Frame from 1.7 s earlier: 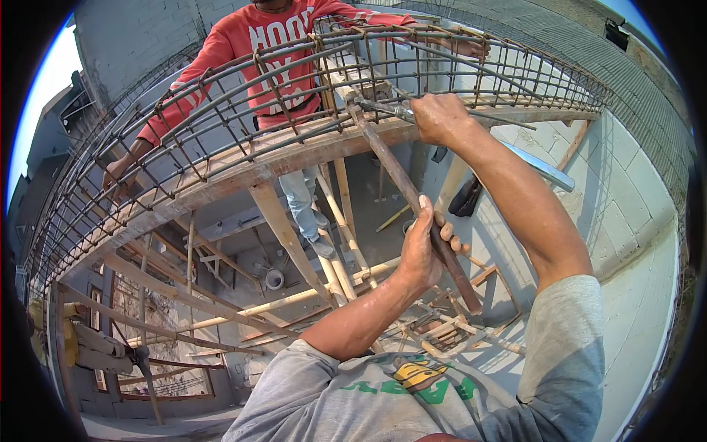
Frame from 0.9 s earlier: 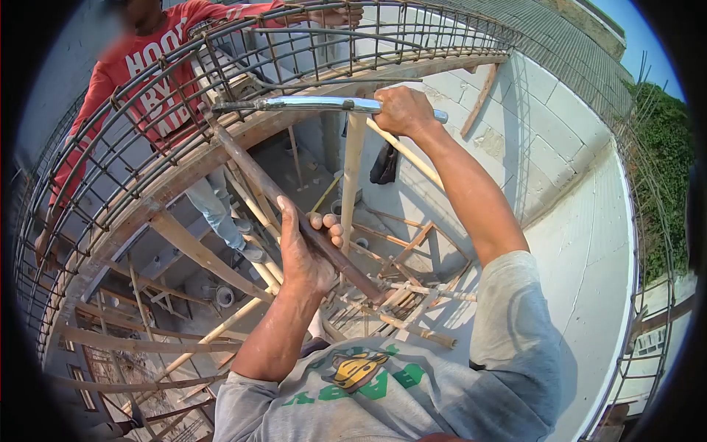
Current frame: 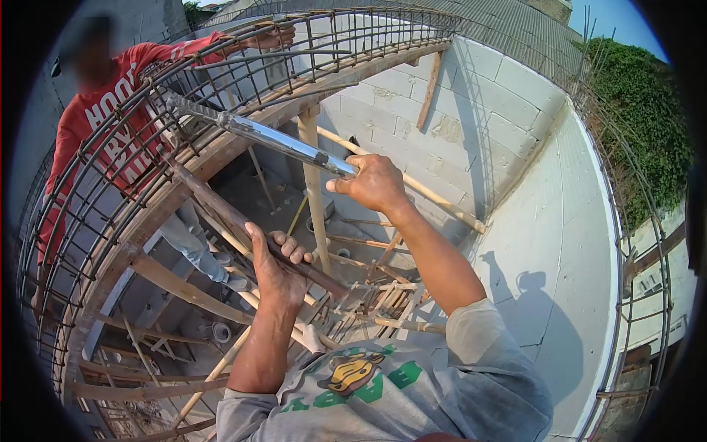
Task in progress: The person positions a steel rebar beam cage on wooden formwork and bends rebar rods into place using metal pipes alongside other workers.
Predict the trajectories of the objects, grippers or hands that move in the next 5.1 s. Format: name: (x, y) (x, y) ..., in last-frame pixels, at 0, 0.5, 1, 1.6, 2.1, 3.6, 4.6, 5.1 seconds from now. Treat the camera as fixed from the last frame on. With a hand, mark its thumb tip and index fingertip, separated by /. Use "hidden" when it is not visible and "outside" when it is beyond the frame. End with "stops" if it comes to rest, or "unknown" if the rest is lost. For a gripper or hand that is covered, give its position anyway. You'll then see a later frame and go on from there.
rusty brown rebar bending bar: (252, 230) (249, 231) (239, 221) (232, 217) (264, 257) (269, 386) (284, 312) (304, 301)
shiny chrome pipe bender: (271, 137) (337, 181) (312, 161) (339, 200) (403, 197) (291, 198) (304, 311) (326, 309)
left hand: (244, 225)/(279, 243) (256, 222)/(278, 233) (253, 207)/(260, 223) (229, 193)/(242, 207) (274, 238)/(279, 246) (257, 379)/(265, 375) (273, 317)/(296, 314) (309, 305)/(323, 302)
right hand: (332, 187)/(349, 172) (340, 246)/(350, 247) (319, 231)/(332, 236) (339, 256)/(349, 263) (380, 236)/(385, 250) (277, 177)/(282, 189) (310, 327)/(321, 320) (330, 329)/(333, 325)

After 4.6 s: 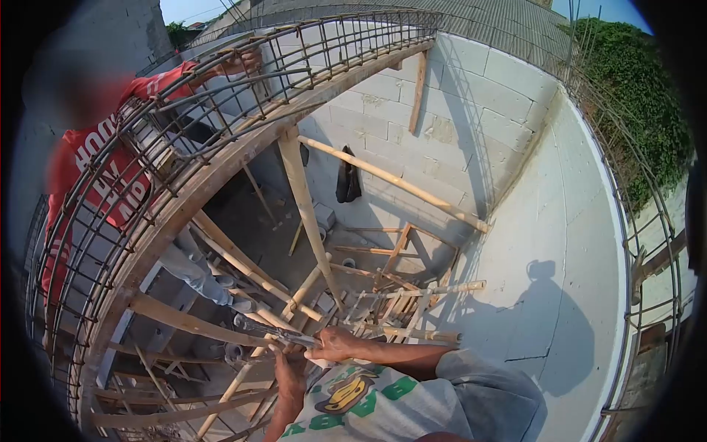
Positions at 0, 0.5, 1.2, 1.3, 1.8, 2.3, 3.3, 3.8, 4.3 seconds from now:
rusty brown rebar bending bar: (282, 341) (299, 332) (342, 326) (344, 328) (364, 333) (368, 329) (322, 310) (329, 320) (341, 323)
shiny chrome pipe bender: (300, 340) (323, 337) (354, 328) (356, 328) (380, 335) (378, 329) (333, 313) (341, 325) (353, 322)
left hand: (271, 347)/(294, 342) (303, 336)/(319, 331) (306, 405)/(304, 395) (311, 399)/(309, 388) (235, 336)/(229, 328) (143, 307)/(141, 300) (134, 232)/(129, 225) (141, 236)/(136, 229) (130, 261)/(124, 251)
right hand: (307, 357)/(319, 347) (328, 357)/(331, 351) (356, 346)/(358, 335) (360, 346)/(361, 335) (381, 352)/(388, 349) (380, 351)/(385, 353) (333, 333)/(334, 331) (339, 344)/(344, 340) (355, 343)/(356, 341)

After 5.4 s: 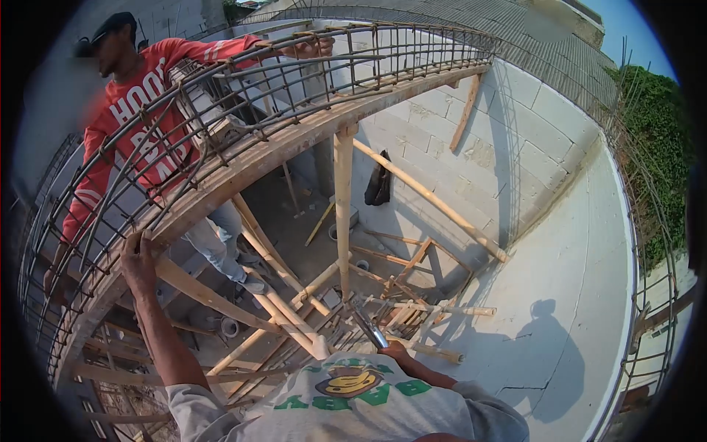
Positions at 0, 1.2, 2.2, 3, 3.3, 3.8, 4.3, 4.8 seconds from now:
rusty brown rebar bending bar: (366, 329) hidden hidden (338, 344) (348, 340) (341, 317) (317, 289) (403, 246)
shiny chrome pipe bender: (379, 337) hidden hidden (352, 341) (362, 338) (359, 314) (348, 294) (413, 283)
left hand: (146, 230)/(145, 231) (160, 234)/(151, 234) (155, 236)/(148, 239) (159, 232)/(153, 241) (162, 230)/(157, 243) (163, 233)/(158, 247) (159, 232)/(155, 245) (158, 232)/(153, 242)
right hand: (382, 357)/(380, 355) (317, 344)/(320, 343) (320, 342)/(323, 341) (361, 342)/(363, 340) (371, 347)/(374, 344) (356, 332)/(360, 331) (338, 309)/(346, 309) (394, 285)/(395, 272)

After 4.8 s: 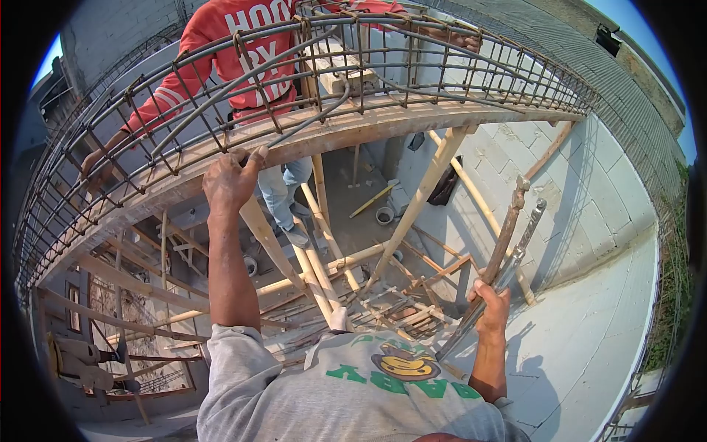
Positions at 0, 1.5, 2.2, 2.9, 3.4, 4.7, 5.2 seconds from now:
rusty brown rebar bending bar: (499, 252) (380, 177) (383, 178) (386, 173) (390, 172) (407, 217) (410, 214)
shiny chrome pipe bender: (495, 287) (392, 191) (395, 194) (401, 190) (408, 186) (426, 241) (428, 240)
left hand: (266, 149)/(249, 158) (263, 151)/(248, 155) (264, 153)/(247, 157) (260, 150)/(247, 155) (261, 155)/(248, 156) (390, 51)/(353, 21) (391, 55)/(354, 26)
right hand: (480, 284)/(482, 273) (372, 188)/(381, 194) (378, 194)/(385, 199) (381, 190)/(381, 190) (387, 198)/(387, 196) (409, 252)/(413, 246) (413, 251)/(417, 246)

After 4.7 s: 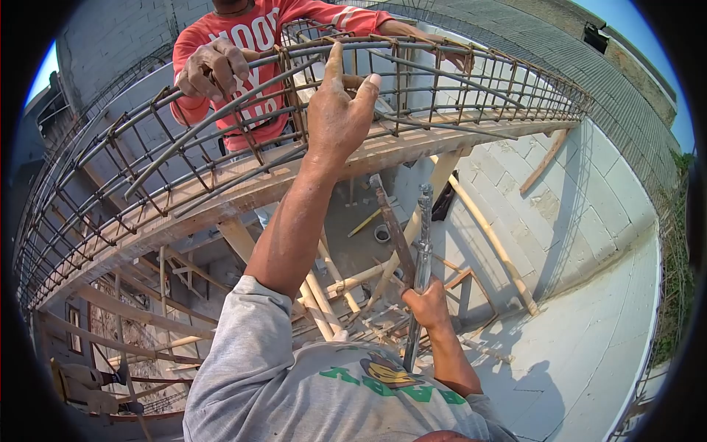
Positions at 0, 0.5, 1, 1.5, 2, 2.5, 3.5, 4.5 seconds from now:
rusty brown rebar bending bar: (402, 252) (405, 249) (411, 255) (415, 255) (429, 262) (430, 257) (429, 236) (435, 248)
shiny chrome pipe bender: (422, 276) (424, 274) (430, 279) (432, 279) (442, 283) (442, 284) (444, 257) (442, 270)
left hand: (376, 82)/(335, 49) (377, 86)/(336, 55) (426, 90)/(386, 58) (430, 90)/(385, 62) (432, 111)/(393, 92) (332, 118)/(380, 102) (383, 208)/(432, 225) (272, 175)/(262, 158)
right hand: (405, 289)/(408, 281) (409, 287)/(413, 281) (414, 293)/(415, 284) (417, 294)/(417, 288) (424, 297)/(423, 294) (425, 295)/(427, 294) (422, 255)/(418, 253) (421, 268)/(423, 270)

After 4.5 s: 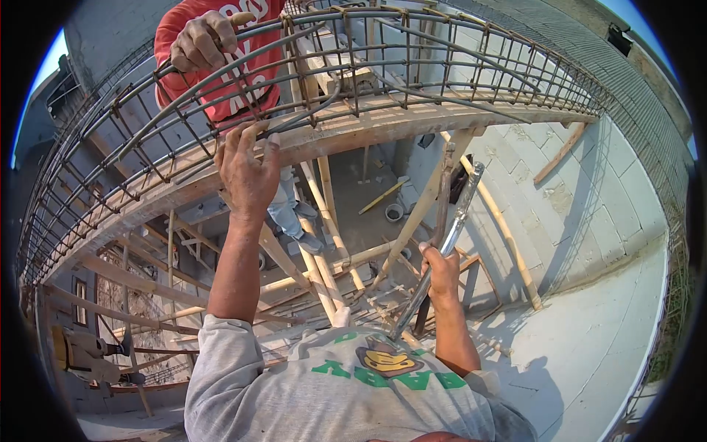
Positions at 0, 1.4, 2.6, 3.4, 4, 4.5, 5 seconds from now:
rusty brown rebar bending bar: (440, 227) (407, 255) (426, 247) (448, 201) (470, 177) (446, 167) (457, 172)
left hand: (272, 140)/(263, 124) (431, 249)/(427, 252) (445, 235)/(438, 249) (367, 141)/(353, 129) (377, 87)/(376, 82) (390, 68)/(397, 66) (395, 73)/(398, 73)

